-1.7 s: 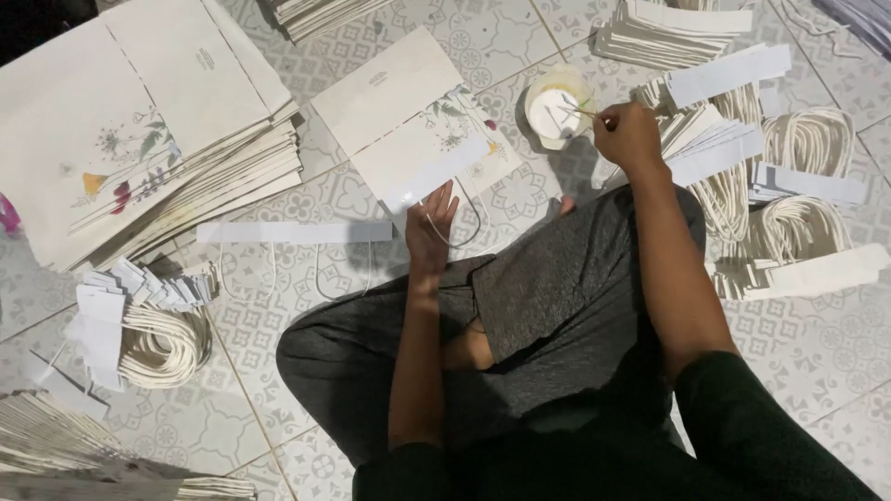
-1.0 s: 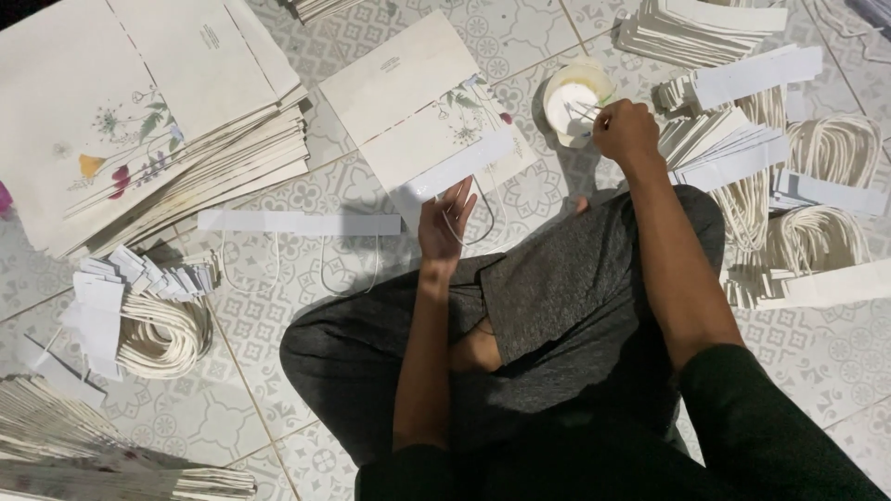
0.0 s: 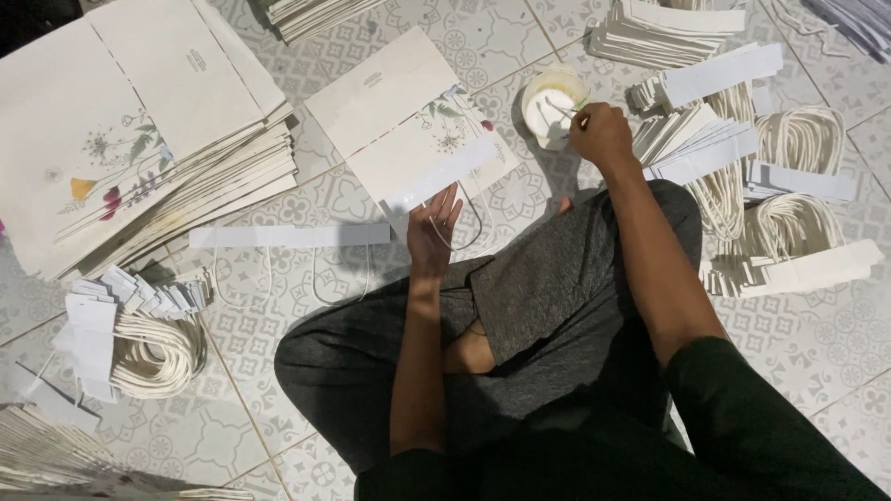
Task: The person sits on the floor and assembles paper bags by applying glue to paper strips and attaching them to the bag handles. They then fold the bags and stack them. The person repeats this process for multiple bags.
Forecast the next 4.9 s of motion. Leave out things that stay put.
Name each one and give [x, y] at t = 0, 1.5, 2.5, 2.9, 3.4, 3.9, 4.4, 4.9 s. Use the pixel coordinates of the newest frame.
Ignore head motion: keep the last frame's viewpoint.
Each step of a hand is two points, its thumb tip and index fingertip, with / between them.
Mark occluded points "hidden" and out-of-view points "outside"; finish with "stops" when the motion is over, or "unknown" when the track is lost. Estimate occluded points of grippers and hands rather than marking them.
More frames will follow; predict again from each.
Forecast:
cord handle with white paper strip: [447, 175] [439, 173] [444, 170] [444, 171] [444, 171] [443, 170] [452, 167] [478, 153]
thin blue-tipped glue brush: [568, 113] [487, 167] [478, 175] [496, 166] [491, 164] [569, 116] [564, 130] [564, 130]
left hand: [427, 203]/[438, 210] [423, 207]/[433, 193] [423, 200]/[441, 183] [424, 202]/[442, 187] [428, 199]/[441, 186] [423, 201]/[440, 184] [435, 195]/[452, 179] [442, 240]/[427, 197]
right hand: [580, 125]/[577, 126] [512, 183]/[507, 180] [507, 187]/[500, 185] [514, 177]/[506, 175] [516, 178]/[508, 175] [576, 136]/[589, 121] [505, 179]/[491, 183] [519, 184]/[511, 175]

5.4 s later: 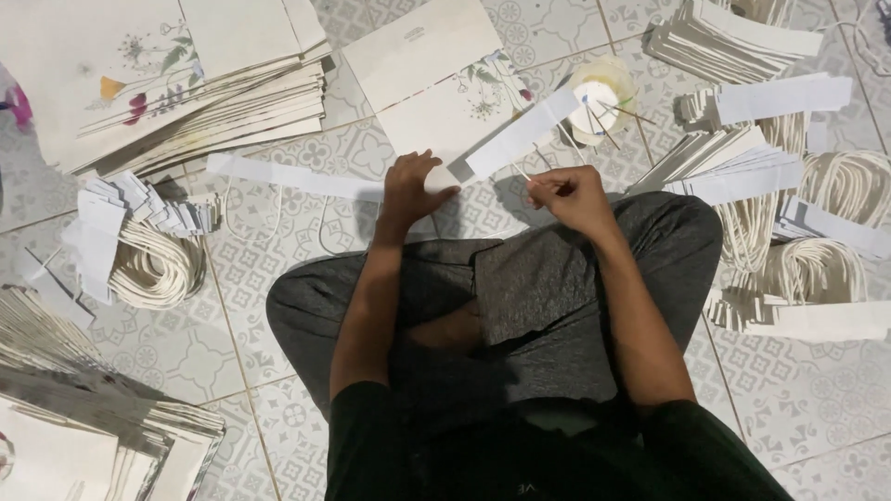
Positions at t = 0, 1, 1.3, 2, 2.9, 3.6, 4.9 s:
cord handle with white paper strip: [518, 138] [468, 176] [464, 162] [485, 163] [488, 166] [492, 166] [483, 201]
left hand: [460, 188]/[440, 159] [428, 148]/[424, 145] [429, 150]/[427, 151] [435, 157]/[437, 148] [445, 162]/[450, 153] [448, 163]/[451, 159] [449, 191]/[455, 171]
right hand: [535, 190]/[528, 182] [490, 213]/[488, 220] [475, 195]/[475, 204] [520, 174]/[523, 171] [526, 177]/[526, 175] [529, 178]/[528, 180] [492, 176]/[480, 159]

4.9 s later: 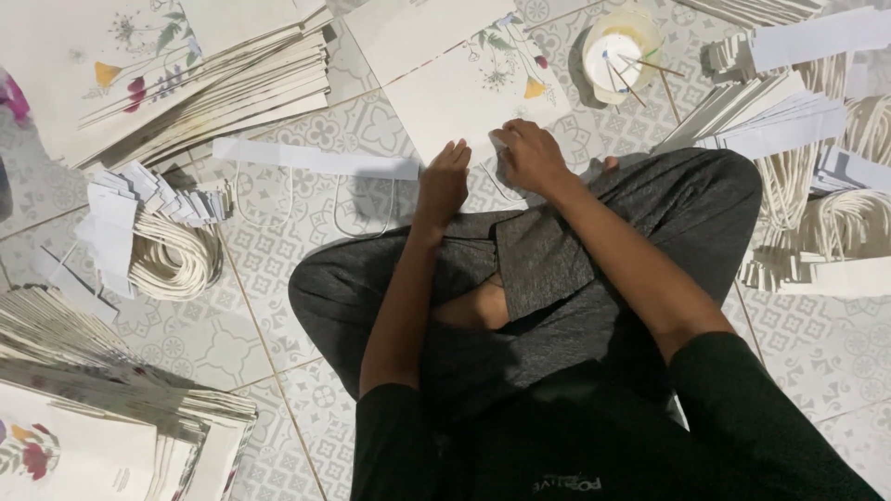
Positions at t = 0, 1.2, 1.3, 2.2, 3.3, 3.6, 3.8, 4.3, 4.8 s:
cord handle with white paper strip: [366, 167] [366, 167] [366, 167] [366, 167] [355, 154] [346, 147] [371, 122] [476, 111] [481, 114]
left hand: [463, 172]/[468, 150] [471, 172]/[460, 150] [471, 169]/[458, 153] [456, 164]/[458, 149] [340, 168]/[326, 168] [334, 171]/[344, 163] [353, 148]/[366, 143] [456, 135]/[459, 131] [457, 134]/[462, 131]
right hand: [508, 151]/[494, 135] [537, 141]/[542, 108] [539, 137]/[540, 108] [502, 138]/[496, 121] [525, 107]/[521, 95] [630, 78]/[634, 59] [623, 93]/[628, 83] [625, 88]/[624, 82] [637, 86]/[632, 84]

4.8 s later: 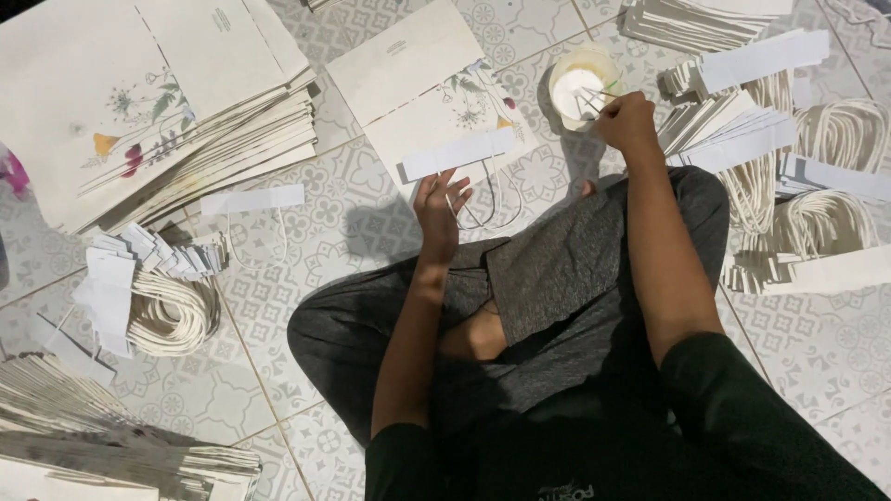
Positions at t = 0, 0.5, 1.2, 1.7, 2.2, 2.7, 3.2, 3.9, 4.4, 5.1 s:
thin blue-tipped glue brush: [594, 106] [611, 95] [601, 113] [605, 97] [562, 118] [460, 166] [461, 163] [474, 155] [484, 155] [481, 159]
right hand: [607, 117]/[603, 116] [625, 130]/[621, 134] [618, 127]/[613, 127] [624, 107]/[618, 107] [568, 130]/[563, 121] [490, 180]/[482, 176] [490, 181]/[484, 176] [503, 174]/[497, 170] stops

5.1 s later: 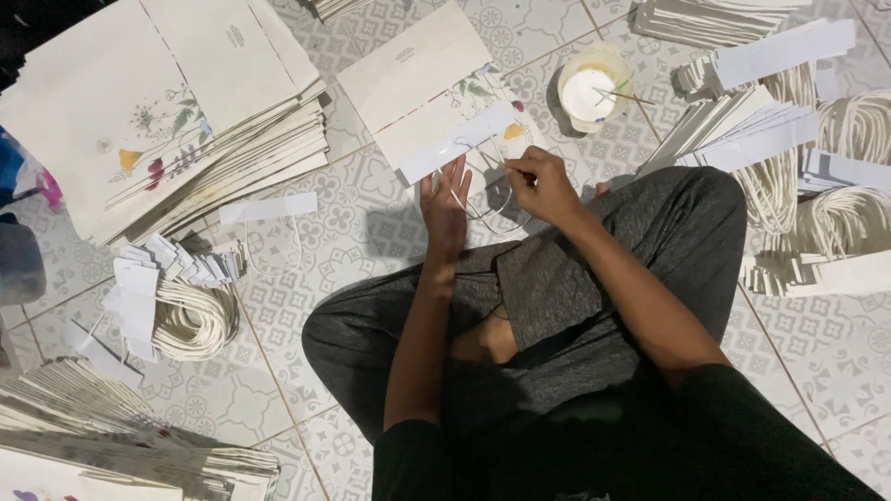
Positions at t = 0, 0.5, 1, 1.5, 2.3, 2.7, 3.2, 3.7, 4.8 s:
thin blue-tipped glue brush: [486, 156] [481, 158] [516, 134] [515, 133] [489, 153] [453, 167] [454, 169] [457, 174] [587, 98]
right hand: [512, 172]/[506, 167] [509, 171]/[500, 168] [537, 151]/[530, 150] [536, 151]/[527, 153] [510, 174]/[503, 170] [488, 183]/[478, 184] [485, 180]/[478, 189] [485, 186]/[479, 196] [604, 124]/[592, 126]

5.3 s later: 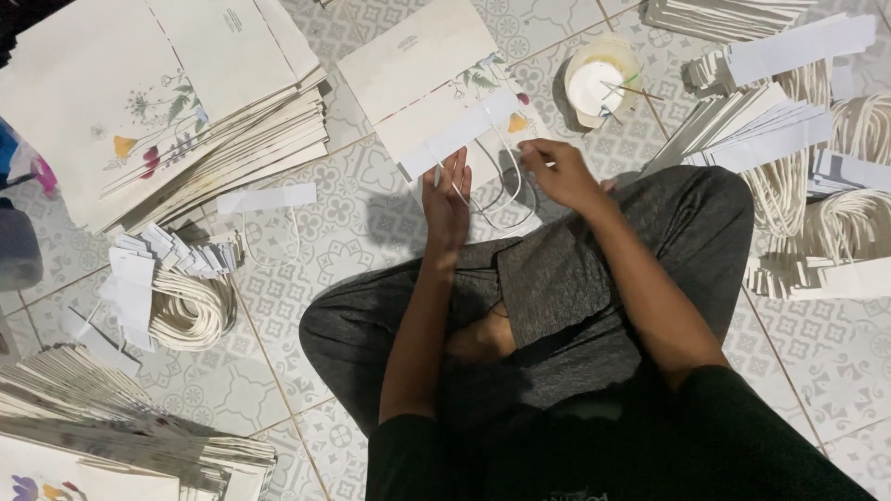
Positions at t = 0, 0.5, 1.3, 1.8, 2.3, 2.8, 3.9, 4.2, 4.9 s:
floral paper bag: [443, 90] [443, 90] [397, 98] [428, 131] [430, 91] [430, 91] [422, 74] [424, 74] [430, 82]
cord handle with white paper strip: [508, 206] [508, 206] [443, 213] [449, 253] [474, 205] [474, 205] [450, 161] [454, 160] [480, 173]
cord handle with white paper strip: [461, 135] [558, 65] [559, 65] [598, 43] [531, 73] [514, 89] [455, 190] [460, 170] [474, 150]
left hand: [441, 165]/[444, 166] [448, 185]/[408, 172] [377, 170]/[383, 175] [476, 178]/[439, 149] [432, 198]/[415, 173] [439, 186]/[428, 168] [410, 156]/[408, 155] [415, 155]/[415, 156] [430, 163]/[428, 166]
right hand: [530, 146]/[519, 148] [531, 130]/[527, 129] [550, 123]/[545, 123] [581, 103]/[574, 102] [533, 130]/[528, 130] [523, 141]/[517, 139] [490, 230]/[488, 234] [486, 202]/[490, 211] [468, 182]/[468, 187]

